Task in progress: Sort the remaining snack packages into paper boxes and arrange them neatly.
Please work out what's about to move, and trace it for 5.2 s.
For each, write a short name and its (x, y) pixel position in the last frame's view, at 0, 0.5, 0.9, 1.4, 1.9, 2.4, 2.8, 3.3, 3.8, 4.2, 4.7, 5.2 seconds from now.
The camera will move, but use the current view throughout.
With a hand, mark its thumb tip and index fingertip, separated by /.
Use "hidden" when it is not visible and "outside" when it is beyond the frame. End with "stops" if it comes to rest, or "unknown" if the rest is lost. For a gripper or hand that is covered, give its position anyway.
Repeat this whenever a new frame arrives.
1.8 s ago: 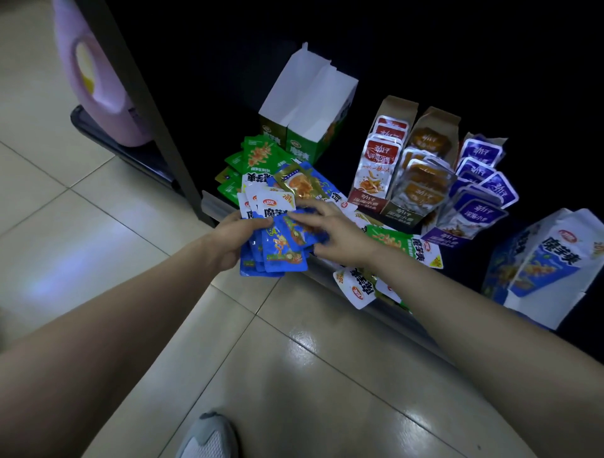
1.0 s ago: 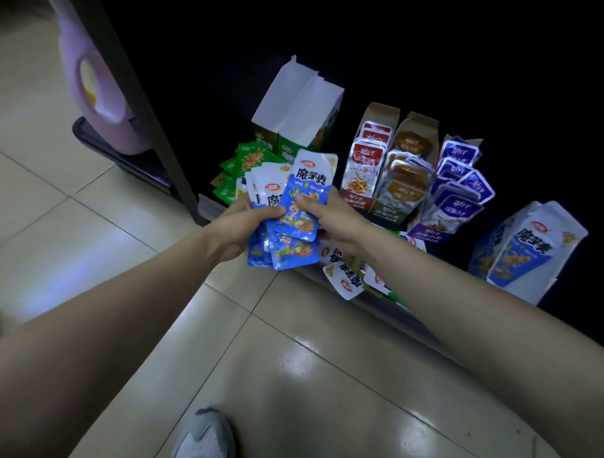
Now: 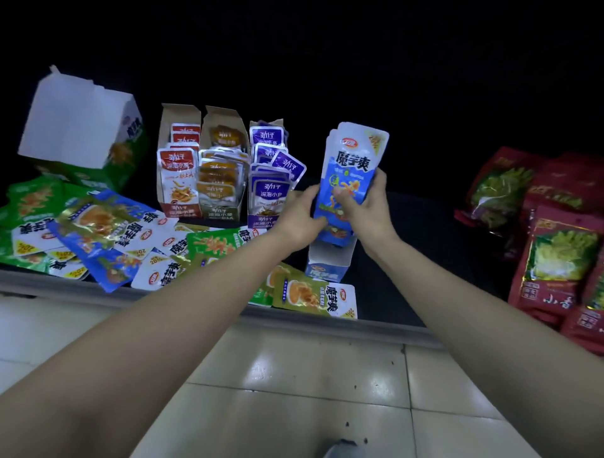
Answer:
stack of blue snack packets: (347, 181) (357, 186) (355, 184) (344, 206) (344, 225) stops
stack of blue snack packets: hidden hidden hidden hidden hidden hidden hidden (84, 228) (90, 230) (43, 225) (60, 222) (109, 233)
gold snack packet: (109, 223) (109, 223) (109, 223) (109, 223) (109, 223) (109, 223) (109, 223) (142, 237) (175, 230) (166, 232) hidden hidden
left hand: (333, 222)/(329, 188) (331, 227)/(327, 178) (325, 233)/(318, 187) (324, 238)/(314, 189) (323, 233)/(319, 188) (192, 209)/(205, 199) (61, 266)/(59, 244) (93, 247)/(64, 218) (118, 256)/(83, 221) (23, 232)/(7, 213) (31, 227)/(30, 217) (39, 230)/(26, 231)
right hand: (339, 190)/(359, 174) (350, 197)/(367, 178) (351, 196)/(368, 172) (353, 213)/(379, 183) (355, 217)/(364, 187) (227, 193)/(217, 179) (112, 274)/(113, 249) (146, 251)/(156, 232) (140, 267)/(145, 252) (157, 263)/(162, 255) (108, 220)/(111, 223) (152, 231)/(150, 234)

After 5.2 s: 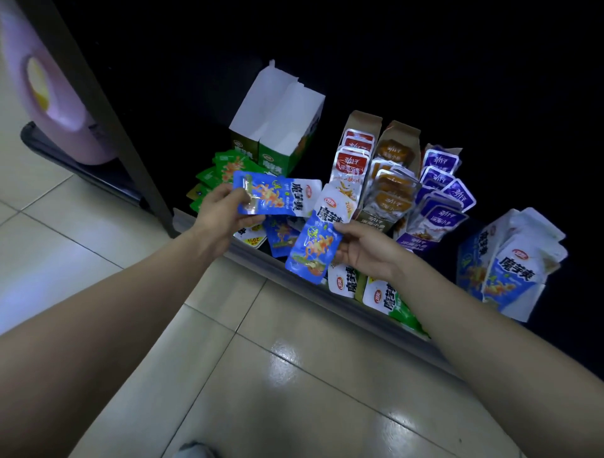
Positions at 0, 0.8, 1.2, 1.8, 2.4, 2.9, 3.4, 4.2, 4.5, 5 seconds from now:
stack of blue snack packets: (300, 217) (228, 205) (230, 211) (227, 221) (228, 214) (250, 214) (354, 247) (393, 258) (407, 283) (377, 260)
left hand: (249, 199)/(246, 198) (224, 203)/(215, 198) (225, 209)/(214, 202) (224, 218)/(210, 211) (225, 210)/(214, 206) (250, 212)/(241, 205) (353, 236)/(353, 236) (367, 253)/(370, 257) (331, 278)/(320, 242) (351, 248)/(351, 251)
right hand: (331, 225)/(331, 229) (296, 227)/(308, 201) (275, 230)/(304, 204) (257, 231)/(287, 204) (309, 189)/(295, 195) (372, 263)/(346, 257) (363, 242)/(353, 243) (399, 261)/(387, 258) (407, 284)/(401, 284) (383, 261)/(370, 252)

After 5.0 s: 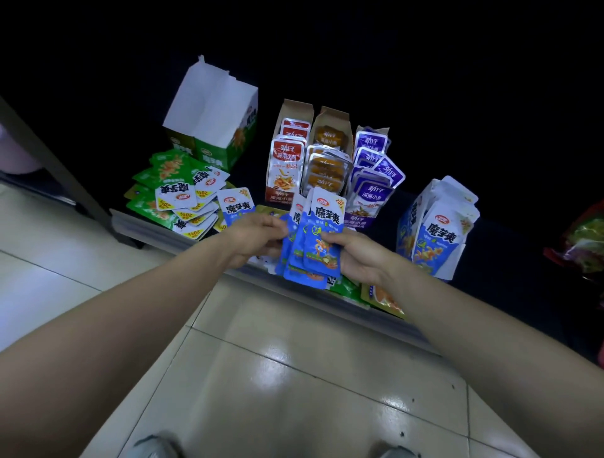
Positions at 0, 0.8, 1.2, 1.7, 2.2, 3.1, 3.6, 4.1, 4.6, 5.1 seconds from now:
stack of blue snack packets: (313, 238) (306, 238) (311, 232) (409, 209) (468, 210) (444, 241) (456, 237) (427, 206) stops
blue paper display box: (428, 244) (428, 244) (428, 244) (428, 244) (428, 244) (430, 269) (430, 249) (415, 223) stops
blue snack packet: (238, 208) (238, 200) (264, 222) hidden hidden hidden hidden hidden hidden hidden
stack of gold snack packets: hidden hidden hidden (395, 300) (395, 300) (395, 300) (395, 300) (395, 300) (380, 276) (309, 251)
left hand: (287, 230)/(287, 233) (233, 210)/(228, 213) (253, 216)/(248, 219) (371, 196)/(378, 202) (434, 251)/(429, 211) (440, 259)/(427, 207) (424, 255)/(420, 227) (387, 242)/(391, 224) (325, 265)/(332, 245) (299, 244)/(294, 247)
right hand: (318, 238)/(307, 232) (306, 237)/(303, 230) (314, 232)/(305, 223) (407, 215)/(398, 205) (461, 225)/(473, 205) (446, 257)/(468, 216) (455, 255)/(445, 250) (431, 233)/(436, 230) (379, 280)/(384, 260) (322, 245)/(325, 229)

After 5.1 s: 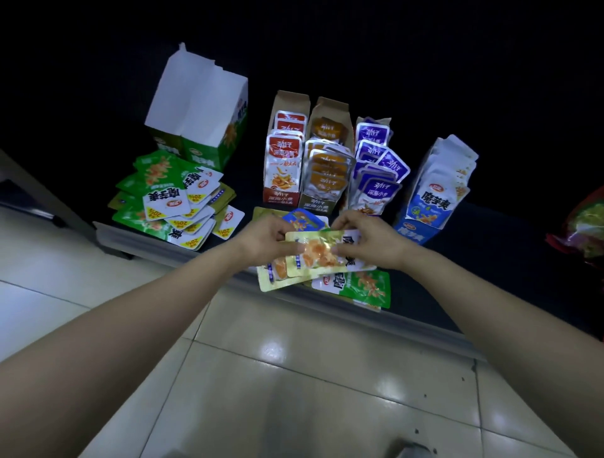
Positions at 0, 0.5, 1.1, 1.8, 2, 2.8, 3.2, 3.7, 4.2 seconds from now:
blue snack packet: (302, 222) (306, 235) (310, 248) (478, 177) (454, 195) (437, 202) stops
stack of gold snack packets: (316, 256) (258, 241) (241, 232) (349, 245) (359, 249) (343, 244) (355, 262) (360, 257) (328, 249)
gold snack packet: hidden hidden hidden (283, 224) (283, 224) (283, 224) (289, 230) (289, 219) (299, 241)
left hand: (305, 249)/(301, 253) (259, 237)/(255, 239) (235, 227)/(231, 236) (347, 239)/(339, 232) (363, 244)/(339, 234) (320, 230)/(318, 239) (285, 239)/(289, 213) (275, 216)/(266, 202) (297, 248)/(297, 241)
right hand: (330, 249)/(332, 231) (306, 211)/(300, 197) (310, 255)/(306, 221) (478, 182)/(489, 169) (455, 201)/(458, 193) (349, 242)/(349, 236) (361, 258)/(354, 253) (363, 254)/(358, 249) (333, 246)/(323, 240)

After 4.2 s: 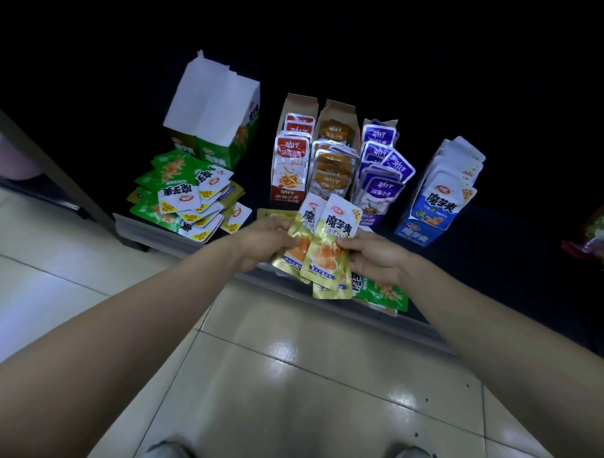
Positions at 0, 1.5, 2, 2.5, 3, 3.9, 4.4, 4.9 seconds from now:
stack of gold snack packets: (330, 246) (337, 234) (340, 258) (319, 221) (303, 230) (336, 238) (363, 234) (337, 233)
pair of gold snack packets: (290, 263) (290, 263) (288, 256) (246, 219) (266, 235) hidden hidden hidden
left hand: (298, 243)/(299, 236) (310, 234)/(316, 236) (289, 261)/(274, 249) (242, 194)/(240, 196) (261, 229)/(275, 223) (266, 205)/(258, 189) (306, 226)/(305, 226) (320, 203)/(322, 211)
right hand: (335, 243)/(326, 237) (342, 232)/(329, 227) (339, 250)/(336, 249) (324, 220)/(315, 213) (311, 222)/(307, 217) (340, 233)/(329, 232) (369, 234)/(363, 223) (342, 228)/(336, 218)

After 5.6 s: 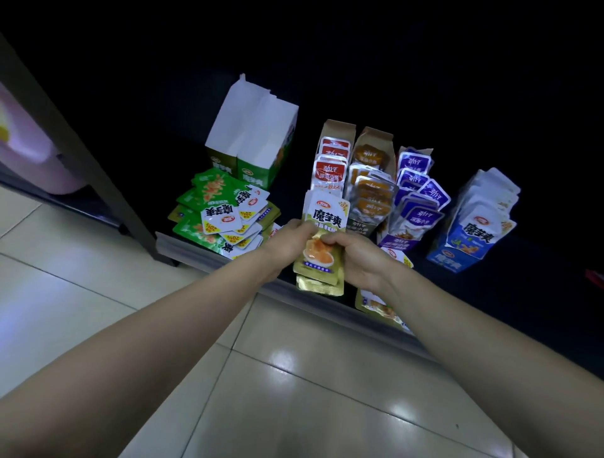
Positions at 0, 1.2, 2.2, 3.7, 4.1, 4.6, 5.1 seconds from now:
stack of gold snack packets: (322, 242) (265, 151) (263, 134) (202, 149) (216, 139) (263, 128) (306, 139)
gold paper display box: (230, 126) (230, 125) (210, 144) (208, 187) (223, 173) (268, 158) (304, 166)
green paper display box: (267, 141) (267, 141) hidden (264, 135) (290, 153) (313, 164) (337, 170)
left hand: (321, 223)/(317, 231) (217, 179)/(231, 146) (217, 178)/(216, 178) (204, 207)/(205, 200) (217, 194)/(215, 181) (253, 188)/(260, 168) (288, 198)/(296, 190)
right hand: (318, 240)/(310, 238) (262, 153)/(263, 150) (263, 136)/(261, 127) (240, 144)/(243, 132) (280, 180)/(285, 185) (320, 187)/(325, 191) (345, 193)/(349, 197)

